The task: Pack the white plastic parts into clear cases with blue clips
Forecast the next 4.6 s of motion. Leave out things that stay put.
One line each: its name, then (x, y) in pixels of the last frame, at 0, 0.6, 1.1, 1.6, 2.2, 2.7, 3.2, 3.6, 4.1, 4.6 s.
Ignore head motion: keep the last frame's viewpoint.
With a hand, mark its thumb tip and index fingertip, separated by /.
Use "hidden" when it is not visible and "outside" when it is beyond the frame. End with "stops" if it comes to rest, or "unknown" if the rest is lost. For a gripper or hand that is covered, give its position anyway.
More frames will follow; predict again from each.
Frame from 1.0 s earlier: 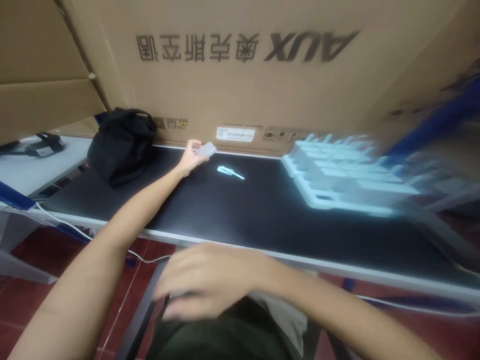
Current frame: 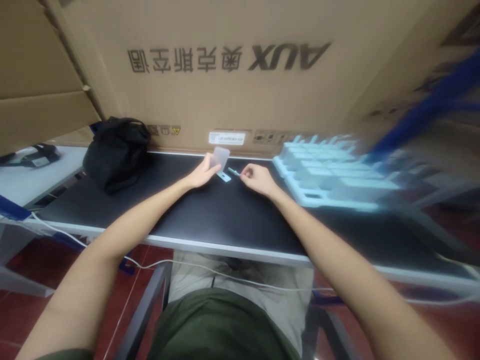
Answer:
clear plastic mold case: (220, 159) (233, 169) (236, 170) (237, 171) (236, 173) (222, 162) (219, 167) (224, 169) (224, 172) (232, 175)
blue slotted mold lid: (224, 177) (231, 182) (234, 182) (235, 183) (235, 184) (232, 172) (235, 168) (234, 166) (230, 167) (238, 171)
blue plastic stick: (235, 173) hidden hidden hidden hidden (242, 175) (244, 158) (254, 153) (245, 158) (244, 167)
left hand: (222, 166)/(216, 162) (225, 184)/(229, 169) (232, 188)/(231, 169) (227, 186)/(231, 174) (232, 185)/(230, 177) (226, 169)/(220, 152) (224, 176)/(216, 165) (227, 180)/(222, 165) (229, 182)/(224, 171) (231, 180)/(228, 174)
right hand: (240, 176)/(241, 176) (235, 169)/(239, 168) (240, 169)/(243, 165) (242, 173)/(236, 160) (241, 174)/(232, 162) (241, 178)/(239, 158) (249, 169)/(248, 170) (242, 158)/(244, 160) (235, 164)/(235, 166) (225, 174)/(234, 162)

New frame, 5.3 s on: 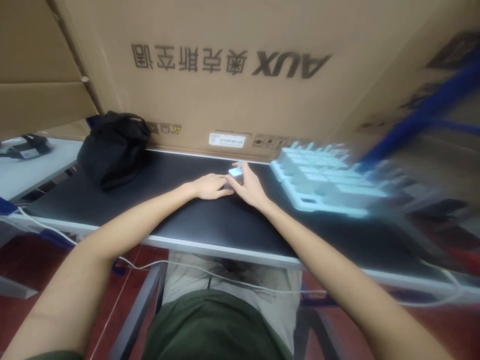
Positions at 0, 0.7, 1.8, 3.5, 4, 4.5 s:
blue tray of popsicle molds: (331, 191) (331, 191) (332, 192) (223, 164) (263, 161) (308, 159)
blue tray of popsicle molds: (311, 162) (311, 162) (311, 162) hidden (324, 198) (336, 189)
left hand: (234, 193)/(231, 190) (235, 195)/(236, 190) (233, 192)/(237, 189) (197, 162)/(200, 163) (236, 164)/(232, 164) (278, 170)/(272, 165)
right hand: (226, 177)/(230, 168) (317, 184)/(331, 179) (317, 191)/(330, 181) unknown

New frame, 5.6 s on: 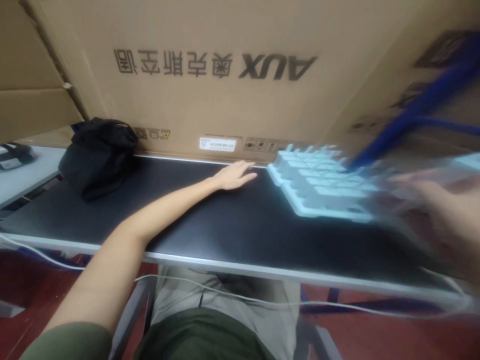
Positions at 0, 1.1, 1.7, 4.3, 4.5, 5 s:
clear plastic mold case: (435, 178) (233, 170) (249, 170) (255, 166) stops
blue mold lid with stick: (469, 162) (221, 170) (225, 173) (223, 168) stops
clear plastic mold case: hidden hidden hidden (317, 177) (244, 174) (235, 173)
blue mold lid with stick: hidden hidden hidden (320, 160) (237, 167) (230, 169)
left hand: (256, 175)/(255, 165) (214, 172)/(214, 168) (219, 176)/(222, 175) (224, 167)/(221, 155) (224, 167)/(225, 151) (220, 169)/(223, 170)
right hand: (406, 186)/(397, 183) (228, 176)/(238, 165) (254, 176)/(247, 168) (296, 178)/(317, 160) (240, 179)/(244, 169) (234, 180)/(236, 171)

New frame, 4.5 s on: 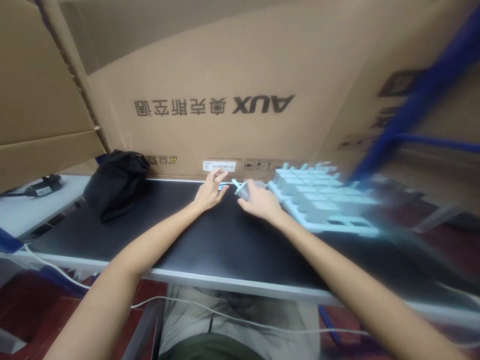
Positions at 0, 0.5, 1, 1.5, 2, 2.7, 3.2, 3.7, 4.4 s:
clear plastic mold case: (247, 193) (239, 192) (240, 192) (241, 193) (248, 192) (259, 192) stops
blue mold lid with stick: (239, 187) (234, 189) (221, 183) (221, 184) (221, 183) (213, 172) (215, 175) stops
left hand: (227, 187)/(227, 173) (224, 189)/(227, 189) (214, 186)/(219, 186) (213, 190)/(221, 186) (214, 193)/(216, 190) (214, 186)/(219, 184) (221, 191)/(221, 184) (222, 190)/(220, 190) (219, 186)/(217, 189)
right hand: (242, 198)/(246, 188) (238, 199)/(240, 190) (239, 198)/(243, 188) (236, 198)/(245, 188) (242, 197)/(245, 189) (230, 198)/(227, 194) (231, 200)/(230, 199) (231, 200)/(229, 196) (226, 203)/(226, 193)

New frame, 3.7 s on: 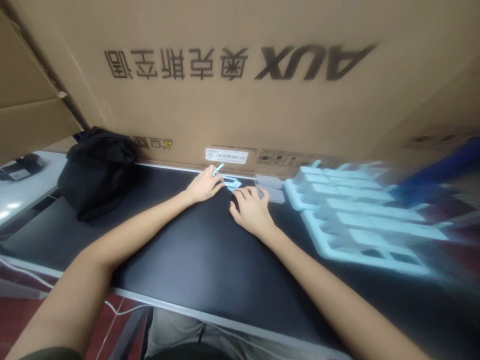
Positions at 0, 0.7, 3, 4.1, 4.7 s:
blue mold lid with stick: (218, 169) (216, 172) (219, 177) (213, 179) (213, 179)
clear plastic mold case: hidden hidden hidden (351, 240) (330, 233)
left hand: (224, 185)/(222, 183) (220, 181)/(218, 182) (224, 185)/(224, 181) (269, 205)/(264, 193) (251, 210)/(250, 202)

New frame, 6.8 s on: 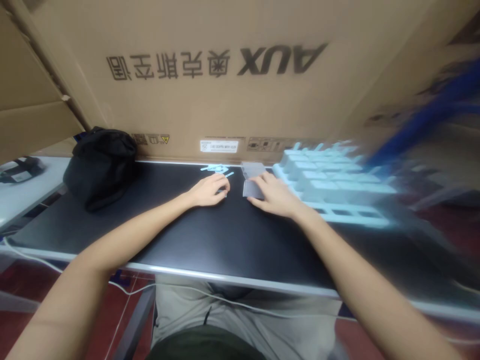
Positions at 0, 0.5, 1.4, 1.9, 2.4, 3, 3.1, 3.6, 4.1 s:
clear plastic mold case: (253, 189) (256, 185) (262, 186) stops
left hand: (225, 192)/(227, 194) (227, 189)/(229, 186) (221, 186)/(220, 185) (219, 182)/(218, 180) (218, 181)/(216, 182) (220, 183)/(218, 183) (221, 185)/(218, 184) (214, 170)/(214, 172) (225, 175)/(226, 172)
right hand: (250, 197)/(249, 181) (268, 190)/(257, 180) (317, 177)/(319, 171) unknown

